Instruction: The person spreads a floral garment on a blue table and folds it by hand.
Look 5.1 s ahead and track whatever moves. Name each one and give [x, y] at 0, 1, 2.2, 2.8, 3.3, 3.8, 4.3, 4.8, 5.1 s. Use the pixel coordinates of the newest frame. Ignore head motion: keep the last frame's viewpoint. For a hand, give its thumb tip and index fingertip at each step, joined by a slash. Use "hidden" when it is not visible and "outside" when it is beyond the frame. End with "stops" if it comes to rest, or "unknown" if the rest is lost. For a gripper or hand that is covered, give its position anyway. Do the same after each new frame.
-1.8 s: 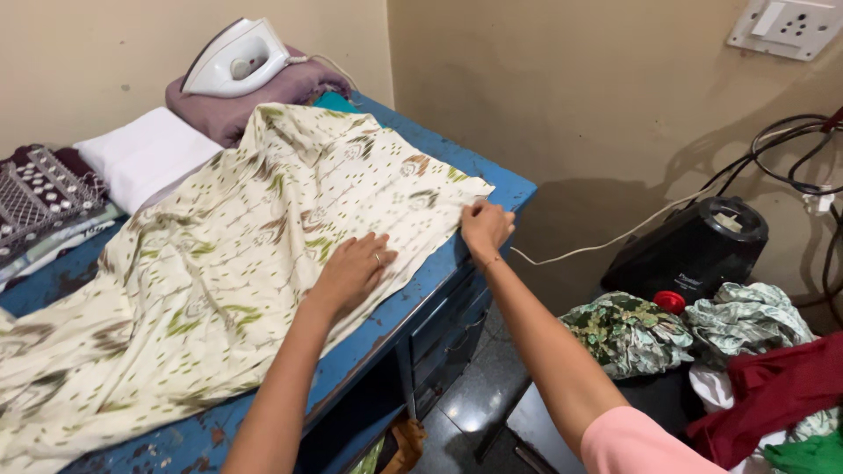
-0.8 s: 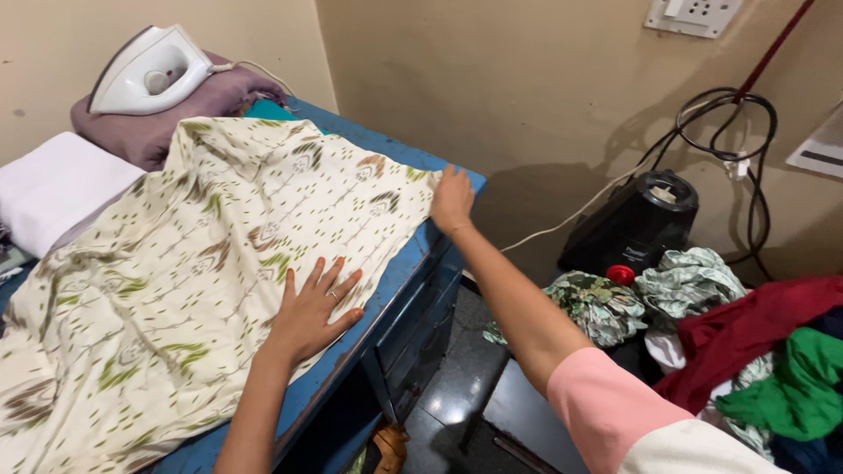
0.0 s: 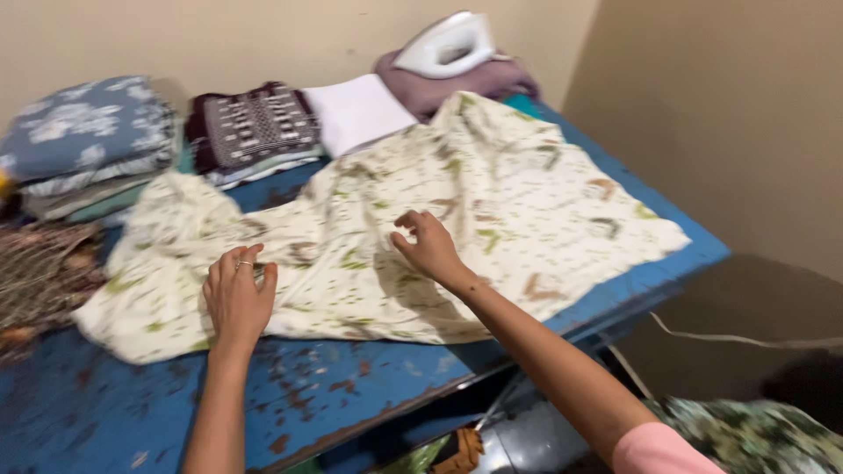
cream floral garment: [395, 237] [404, 229] [401, 216] [379, 196] [351, 143] [359, 45] [361, 168] [350, 201] [388, 234]
left hand: [275, 267]/[259, 246] [69, 296]/[76, 302] [239, 285]/[218, 276] [191, 246]/[172, 233] [200, 122]/[218, 131] [184, 17]/[168, 15] [288, 217]/[277, 198] [238, 277]/[219, 267] [237, 345]/[230, 325]
right hand: [393, 236]/[398, 225] [240, 330]/[237, 318] [346, 274]/[338, 261] [486, 186]/[487, 178] [535, 76]/[510, 86] [588, 24]/[561, 7] [539, 134]/[506, 127] [588, 177]/[553, 151] [607, 202]/[577, 204]

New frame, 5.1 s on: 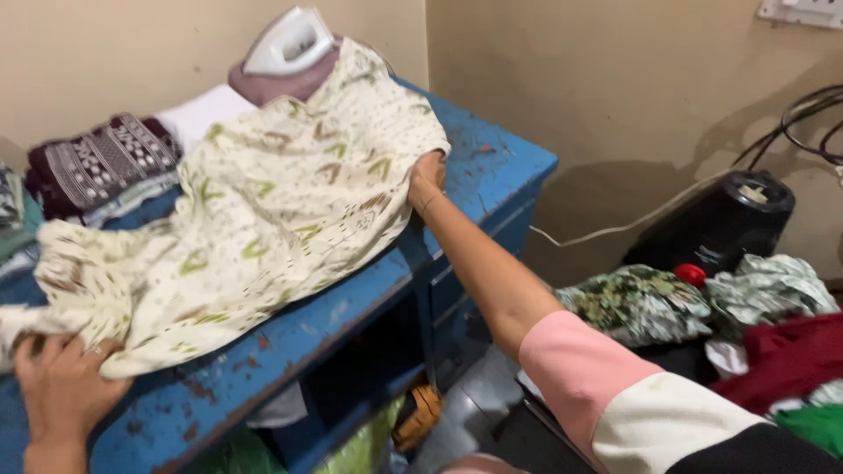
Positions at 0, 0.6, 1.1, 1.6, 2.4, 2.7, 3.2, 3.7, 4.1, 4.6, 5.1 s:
cream floral garment: [250, 224] [273, 210] [265, 203] [254, 203] [284, 185] [292, 184] [307, 182] [288, 191] [277, 217] [282, 212] [287, 212]
left hand: [127, 365]/[114, 348] [277, 326]/[264, 295] [383, 238]/[375, 225] [359, 236]/[368, 215] [293, 205]/[286, 206] [378, 173]/[365, 159] [428, 164]/[430, 143] [389, 156]/[381, 144] [251, 200]/[235, 188] [244, 193]/[231, 180] [361, 206]/[351, 181]
right hand: [441, 147]/[425, 157] [427, 183]/[422, 188] [424, 164]/[408, 173] [470, 151]/[499, 144] [418, 126]/[421, 113] [444, 147]/[465, 112] [479, 118]/[477, 121] [421, 106]/[427, 91] [412, 132]/[432, 116] [408, 139]/[420, 124] [421, 154]/[440, 137]

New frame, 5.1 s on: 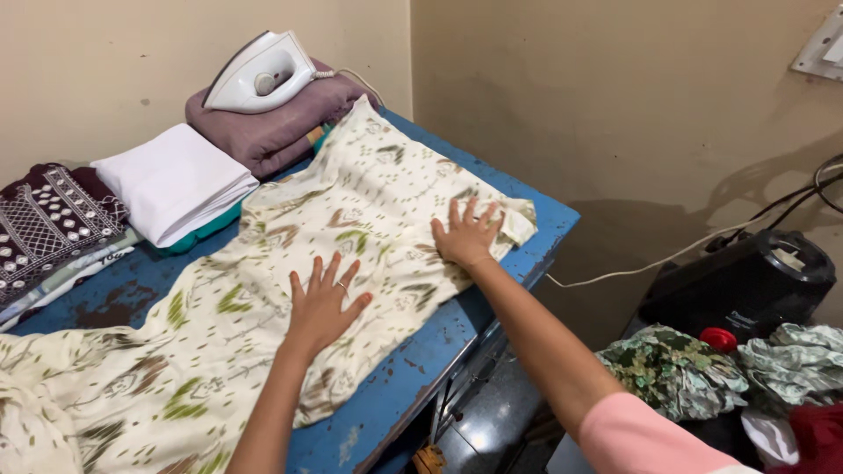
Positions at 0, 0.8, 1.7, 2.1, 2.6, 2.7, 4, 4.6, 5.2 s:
cream floral garment: [277, 303] [302, 306] [309, 291] [342, 264] [382, 230] [374, 228] [359, 229] [355, 261] [326, 263]
small folded teal cloth: [320, 141] [320, 141] [320, 141] [320, 141] [349, 96] [350, 92] [269, 108] [269, 117] [269, 117]
left hand: [370, 297]/[355, 262] [264, 240]/[232, 231] [282, 221]/[254, 205] [327, 153]/[309, 156] [354, 115]/[351, 127] [353, 110]/[351, 119] [248, 96]/[220, 90] [300, 159]/[297, 161] [252, 193]/[246, 175]
right hand: [434, 223]/[454, 199] [408, 177]/[415, 166] [395, 133]/[392, 119] [352, 159]/[362, 131] [364, 144]/[372, 119] [364, 143]/[374, 117] [282, 129]/[276, 93] [365, 133]/[371, 125] [368, 145]/[368, 132]

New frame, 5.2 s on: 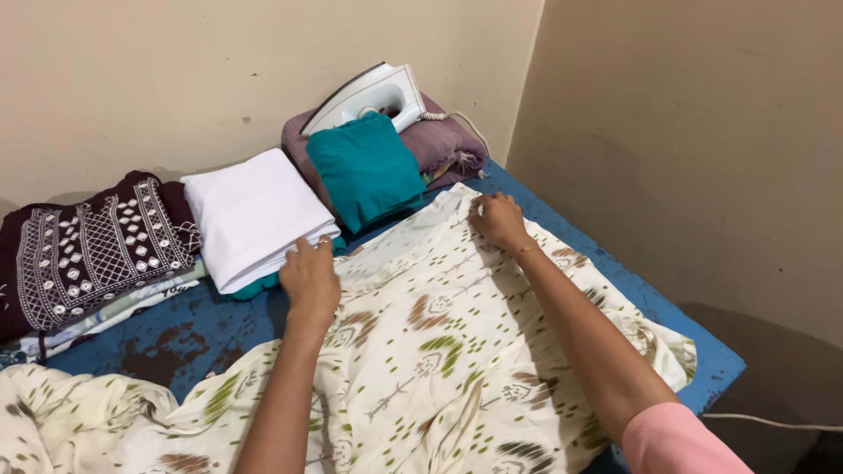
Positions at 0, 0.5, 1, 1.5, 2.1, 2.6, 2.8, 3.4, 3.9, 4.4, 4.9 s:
cream floral garment: [395, 362] [387, 363] [386, 359] [380, 357] [383, 361] [386, 359] [377, 355] [359, 368] [353, 407] [363, 403] [451, 317]
left hand: [331, 266]/[328, 243] [353, 285]/[342, 288] [336, 263]/[318, 268] [352, 290]/[333, 266] [309, 264]/[291, 293] [320, 305]/[317, 300] [271, 308]/[272, 306] [278, 280]/[275, 269] [246, 341]/[219, 331] [204, 276]/[226, 278] [341, 246]/[296, 197]
right hand: [472, 219]/[474, 203] [483, 174]/[488, 174] [478, 169]/[484, 173] [465, 173]/[474, 176] [467, 173]/[477, 175] [467, 175]/[475, 177] [465, 176]/[473, 177] [463, 188]/[478, 181] [527, 186]/[544, 188] [556, 185]/[541, 192] [635, 218]/[727, 156]

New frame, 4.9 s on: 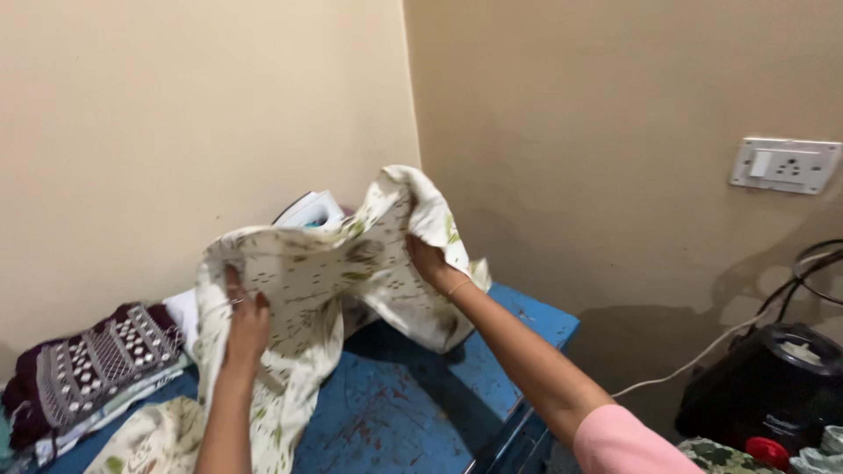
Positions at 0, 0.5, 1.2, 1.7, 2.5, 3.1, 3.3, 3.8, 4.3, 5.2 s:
cream floral garment: [316, 296] [314, 275] [329, 315] [332, 357] [314, 369] [307, 380] [306, 373] [307, 369] [305, 379] [283, 408]
left hand: [260, 291]/[226, 266] [218, 216]/[170, 201] [258, 279]/[236, 254] [264, 341]/[233, 320] [275, 347]/[268, 339] outside outside outside [86, 467]/outside outside
right hand: [415, 227]/[428, 186] [394, 151]/[418, 127] [375, 202]/[370, 158] [370, 262]/[364, 231] [356, 284]/[352, 266] outside [234, 462]/[242, 457] [261, 438]/[266, 418] [257, 450]/[255, 445] outside

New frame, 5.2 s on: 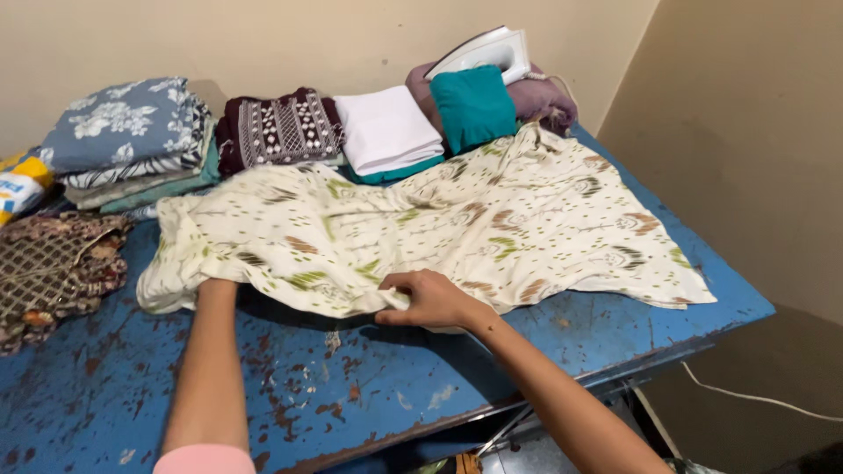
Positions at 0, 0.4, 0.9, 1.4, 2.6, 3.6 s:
cream floral garment: [421, 230] [411, 235] [408, 234] [419, 228] [415, 261] [425, 266]
left hand: [220, 215]/[240, 213] [274, 299]/[261, 292] [127, 241]/[163, 207] [426, 249]/[421, 230] [544, 357]/[551, 334] [334, 216]/[318, 202]
right hand: [383, 318]/[386, 291] [361, 309]/[348, 296] [350, 335]/[341, 331] [444, 267]/[455, 247] [694, 242]/[714, 251] [399, 184]/[399, 178]

